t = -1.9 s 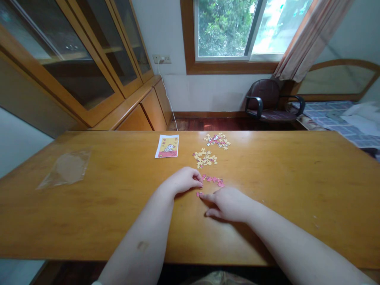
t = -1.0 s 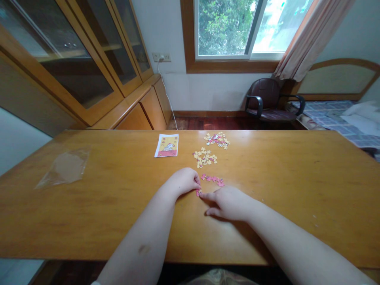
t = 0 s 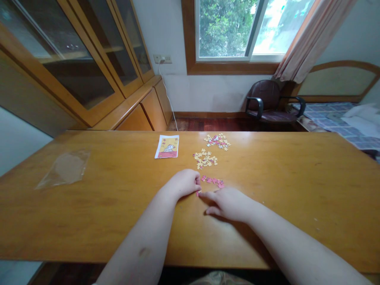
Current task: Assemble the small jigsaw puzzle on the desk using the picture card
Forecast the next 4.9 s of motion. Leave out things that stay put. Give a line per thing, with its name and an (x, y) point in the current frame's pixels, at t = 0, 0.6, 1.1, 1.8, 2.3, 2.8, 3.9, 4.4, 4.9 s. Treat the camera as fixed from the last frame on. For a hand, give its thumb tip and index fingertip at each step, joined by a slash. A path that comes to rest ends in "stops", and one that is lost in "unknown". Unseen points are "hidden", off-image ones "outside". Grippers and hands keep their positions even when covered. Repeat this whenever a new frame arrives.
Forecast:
pink edge puzzle piece: (221, 185) (221, 185) (221, 185) (221, 185) (220, 184) (222, 183) (214, 181) (210, 178) (209, 180)
left hand: (198, 189)/(198, 188) (200, 199)/(198, 188) (200, 200)/(199, 192) (202, 181)/(205, 176) (202, 180)/(204, 177) (203, 179)/(204, 177) (210, 179)/(212, 178) (207, 176)/(207, 179) (208, 179)/(206, 182)
right hand: (208, 213)/(203, 196) (224, 192)/(224, 192) (225, 194)/(222, 195) (225, 183)/(223, 180) (222, 183)/(222, 182) (225, 181)/(224, 181) (220, 180)/(218, 182) (215, 179)/(215, 179) (214, 180)/(212, 181)

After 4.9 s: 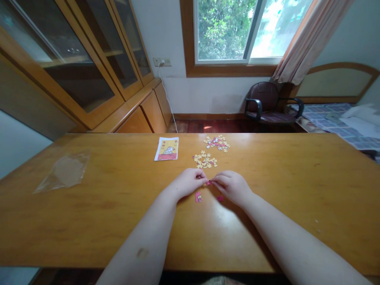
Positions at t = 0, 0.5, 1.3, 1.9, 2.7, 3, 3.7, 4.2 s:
pink edge puzzle piece: (208, 182) (199, 188) stops
pink and white puzzle piece: (209, 183) (209, 183) (209, 183) (209, 183) (208, 184) (208, 186) (219, 176) (217, 185)
left hand: (207, 181)/(206, 184) (198, 186)/(194, 187) (196, 190)/(193, 190) (196, 190)/(193, 189) (199, 189)/(195, 187) (196, 189)/(192, 187) (242, 225)/(236, 222) (238, 232)/(228, 208)
right hand: (213, 182)/(212, 183) (207, 214)/(202, 198) (206, 215)/(202, 197) (206, 216)/(203, 198) (208, 184)/(209, 184) (209, 189)/(210, 186) (221, 179)/(219, 177) (219, 186)/(218, 188)

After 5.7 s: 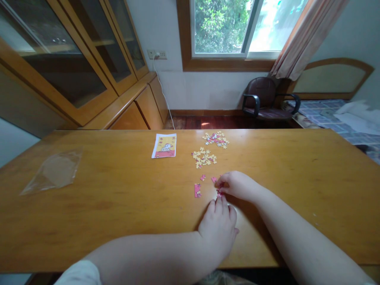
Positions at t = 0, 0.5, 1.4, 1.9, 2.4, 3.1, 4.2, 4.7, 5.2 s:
pink and yellow puzzle piece: (203, 177) (203, 177) (203, 177) (203, 177) (212, 177) (217, 180) (218, 187) (219, 183) (219, 183)
pink puzzle piece: (214, 180) (214, 180) (216, 177) (218, 176) hidden hidden hidden (224, 176) (224, 176)
right hand: (221, 190)/(216, 188) (222, 191)/(217, 189) (210, 192)/(203, 179) (214, 178)/(212, 174) (215, 178)/(210, 178) (219, 180)/(216, 181) (219, 185)/(217, 187) (226, 170)/(226, 173) (230, 171)/(229, 174)

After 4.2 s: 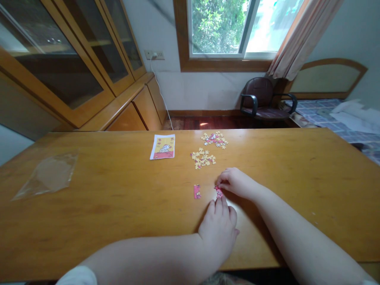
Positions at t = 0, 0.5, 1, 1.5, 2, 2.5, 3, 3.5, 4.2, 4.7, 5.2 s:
right hand: (219, 186)/(217, 188) (226, 171)/(225, 174) (230, 172)/(228, 174) (225, 176)/(222, 176) (226, 176)/(224, 177) (226, 176)/(224, 176) (226, 177)/(224, 176) (226, 179)/(224, 178) (209, 149)/(211, 143) stops

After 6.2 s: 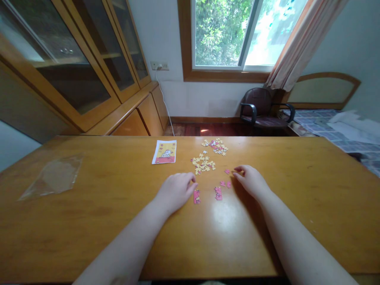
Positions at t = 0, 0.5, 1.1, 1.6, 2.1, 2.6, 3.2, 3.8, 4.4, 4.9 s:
pink puzzle piece: (227, 171) (228, 174) (229, 177) (205, 191) (204, 190) (203, 195) (201, 199) stops
left hand: (196, 186)/(195, 187) (197, 203)/(198, 192) (197, 192)/(196, 188) (201, 191)/(200, 193) (202, 189)/(201, 192) (197, 191)/(198, 186) (198, 198)/(198, 192) (198, 197)/(198, 193) (198, 193)/(197, 190) (199, 199)/(197, 192)
right hand: (234, 171)/(234, 171) (229, 175)/(228, 174) (230, 179)/(230, 179) (204, 190)/(211, 190) (206, 194)/(204, 193) (206, 199)/(203, 201) (203, 202)/(201, 205) (223, 182)/(222, 184) (230, 186)/(229, 188) (234, 192)/(232, 193)

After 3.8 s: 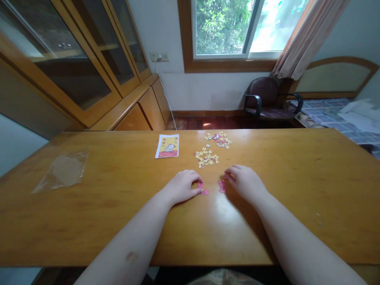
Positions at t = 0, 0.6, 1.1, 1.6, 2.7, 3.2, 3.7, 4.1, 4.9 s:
pink puzzle piece: (232, 178) (231, 178) (233, 180) (233, 181) (209, 187) (210, 192) stops
left hand: (202, 190)/(201, 186) (202, 186)/(201, 184) (203, 192)/(201, 186) (203, 191)/(201, 185) (206, 189)/(206, 193) (204, 195)/(204, 182) stops
right hand: (227, 176)/(226, 177) (234, 179)/(233, 182) (238, 185)/(236, 187) (236, 185)/(234, 185) (216, 189)/(210, 188) (214, 194)/(210, 194) (213, 193)/(210, 196) (213, 194)/(210, 196) (228, 176)/(226, 178)

